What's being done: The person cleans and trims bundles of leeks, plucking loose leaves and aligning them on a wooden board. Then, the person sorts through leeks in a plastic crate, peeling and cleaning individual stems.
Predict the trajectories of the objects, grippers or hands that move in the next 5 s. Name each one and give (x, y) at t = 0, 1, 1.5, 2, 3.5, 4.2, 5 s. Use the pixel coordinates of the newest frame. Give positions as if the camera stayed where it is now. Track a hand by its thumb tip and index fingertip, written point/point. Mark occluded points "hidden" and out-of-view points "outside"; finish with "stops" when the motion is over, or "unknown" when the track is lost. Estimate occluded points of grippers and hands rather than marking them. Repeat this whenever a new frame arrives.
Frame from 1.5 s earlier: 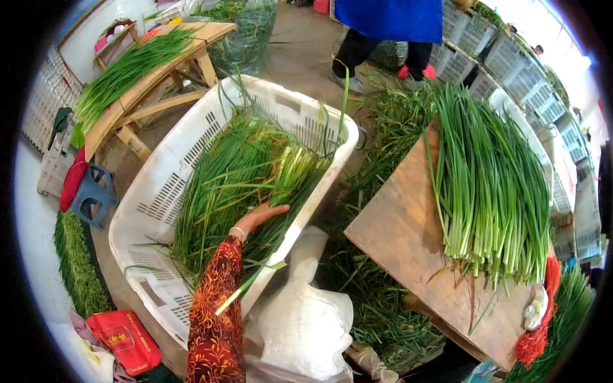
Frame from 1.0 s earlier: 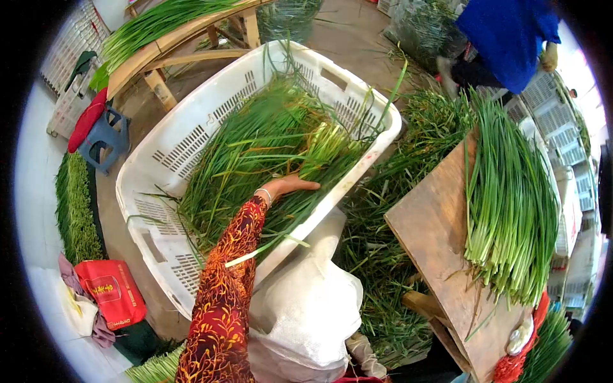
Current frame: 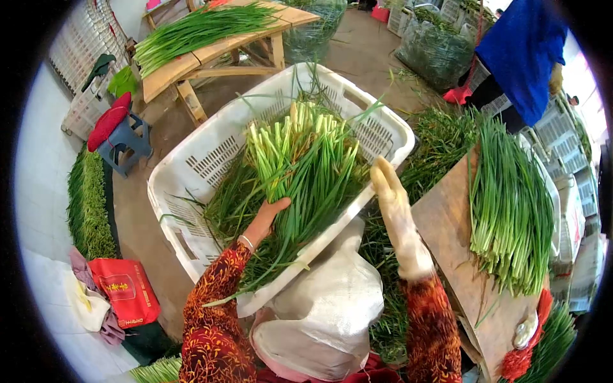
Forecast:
bunch of long green leeks: (302, 177) (312, 187) (317, 176) (328, 191) (383, 118) (385, 333) (345, 326)
left hand: (289, 202)/(287, 192) (305, 244)/(294, 198) (300, 210)/(293, 200) (332, 241)/(322, 201) (437, 143)/(418, 47) (414, 362)/(445, 356) outside
right hand: (376, 164)/(375, 153) (376, 155)/(351, 151) (363, 151)/(336, 145) (363, 158)/(343, 146) (506, 77)/(448, 39) (484, 332)/(456, 321) outside/(407, 342)

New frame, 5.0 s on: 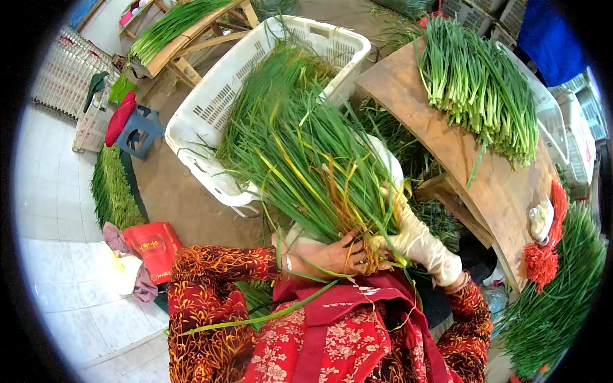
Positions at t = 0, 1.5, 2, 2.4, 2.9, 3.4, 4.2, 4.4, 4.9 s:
bunch of long green leeks: (321, 177) (303, 145) (320, 163) (316, 157) (317, 170) (322, 174) (341, 135) (462, 148) (601, 202)
left hand: (356, 267)/(386, 265) (375, 205)/(388, 191) (320, 124)/(312, 102) (290, 72)/(296, 71) (267, 177)/(256, 191) (277, 174)/(301, 176) (332, 141)/(337, 123) (450, 166)/(444, 129) unknown
right hand: (368, 248)/(384, 188) (348, 229)/(382, 176) (352, 227)/(378, 178) (352, 227)/(380, 179) (354, 224)/(380, 179) (369, 179)/(384, 144) (351, 184)/(361, 129) (453, 249)/(461, 148) unknown

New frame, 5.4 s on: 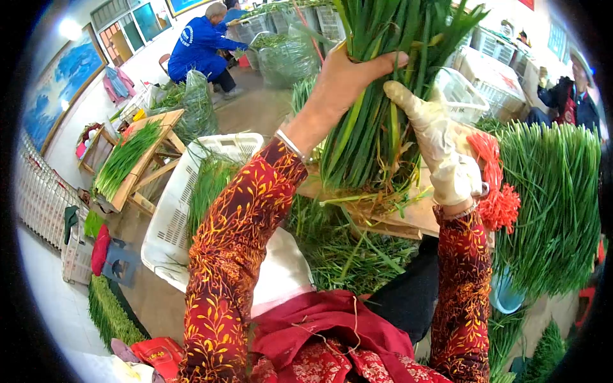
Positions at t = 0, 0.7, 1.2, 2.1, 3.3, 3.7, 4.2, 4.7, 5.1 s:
bunch of long green leeks: (383, 86) (369, 79) (333, 99) (183, 170) (169, 159) (167, 167) (174, 168) (166, 189) (175, 206)
left hand: (405, 63)/(397, 48) (393, 68)/(386, 44) (344, 32)/(348, 20) (104, 68)/(121, 64) (95, 61)/(119, 55) (87, 90)/(95, 73) (84, 81)/(101, 72) (69, 93)/(90, 75) (69, 102)/(88, 81)
right hand: (389, 87)/(395, 66) (405, 89)/(392, 77) (377, 83)/(373, 40) (335, 271)/(330, 264) (261, 204)/(253, 170) (321, 285)/(326, 288) (265, 204)/(262, 201) (319, 237)/(312, 242) (317, 181)/(286, 176)

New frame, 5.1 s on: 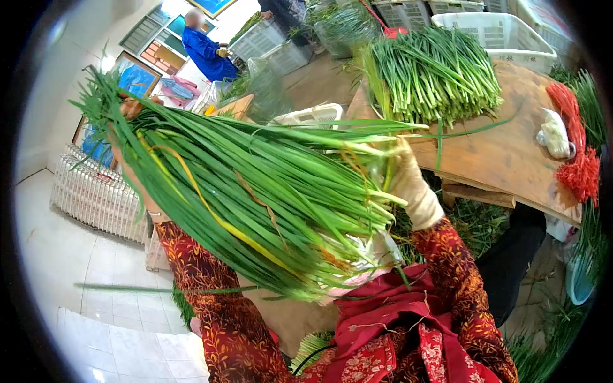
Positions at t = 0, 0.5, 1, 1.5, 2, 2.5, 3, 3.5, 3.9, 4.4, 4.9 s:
bunch of long green leeks: (254, 187) (269, 180) (270, 195) (269, 157) (267, 173) (299, 166) (257, 170) (240, 153) (248, 150) (248, 156) (251, 158)
left hand: (116, 116)/(131, 92) (118, 104)/(139, 79) (140, 102)/(159, 81) (138, 112)/(157, 88) (161, 123)/(176, 100) (175, 112)/(186, 100) (145, 127)/(165, 113) (142, 106)/(161, 95) (145, 105)/(162, 92) (135, 105)/(150, 90) (139, 103)/(160, 84)
right hand: (404, 143)/(371, 140) (431, 168)/(374, 163) (432, 214)/(429, 228) (380, 185)/(351, 185) (418, 202)/(373, 194) (442, 211)/(384, 201) (434, 222)/(433, 233) (329, 213)/(321, 189) (426, 235)/(422, 231) (380, 242)/(386, 232) (358, 214)/(345, 201)

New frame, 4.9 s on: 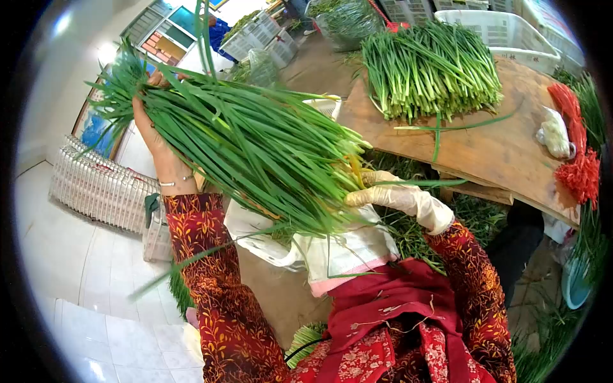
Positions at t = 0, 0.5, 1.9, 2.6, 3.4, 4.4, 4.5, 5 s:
bunch of long green leeks: (249, 144) (242, 122) (248, 148) (234, 156) (296, 114) (397, 200) (378, 208) (315, 226)
left hand: (140, 89)/(161, 70) (137, 70)/(154, 57) (128, 102)/(146, 88) (131, 86)/(147, 76) (255, 13)/(260, 8) (351, 57)/(366, 25) (281, 93)/(306, 68) (242, 226)/(249, 222)
right hand: (354, 202)/(342, 189) (414, 212)/(413, 199) (425, 231)/(427, 229) (374, 214)/(379, 214) (269, 139)/(294, 29) (364, 79)/(337, 91) (353, 102)/(336, 114) (422, 203)/(414, 209)

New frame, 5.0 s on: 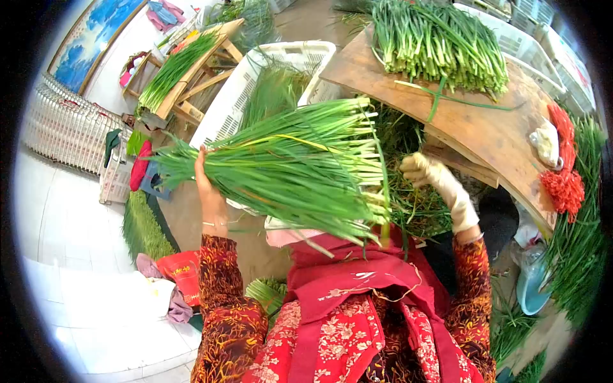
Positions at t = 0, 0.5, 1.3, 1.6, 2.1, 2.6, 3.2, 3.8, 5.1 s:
bunch of long green leeks: (287, 168) (293, 173) (277, 176) (279, 177) (254, 171) (265, 167) (283, 170) (285, 175) (269, 177)
left hand: (203, 157)/(212, 154) (205, 166)/(214, 160) (197, 151)/(201, 149) (195, 151)/(199, 148) (191, 139)/(195, 136) (194, 136)/(198, 132) (198, 138)/(204, 134) (198, 144)/(203, 141) (189, 134)/(195, 130)
right hand: (414, 163)/(400, 169) (398, 161)/(399, 167) (343, 155)/(345, 148) (398, 133)/(390, 137) (279, 134)/(281, 123) (299, 102)/(301, 103) (365, 85)/(358, 96) (450, 170)/(444, 180) (317, 126)/(316, 120)

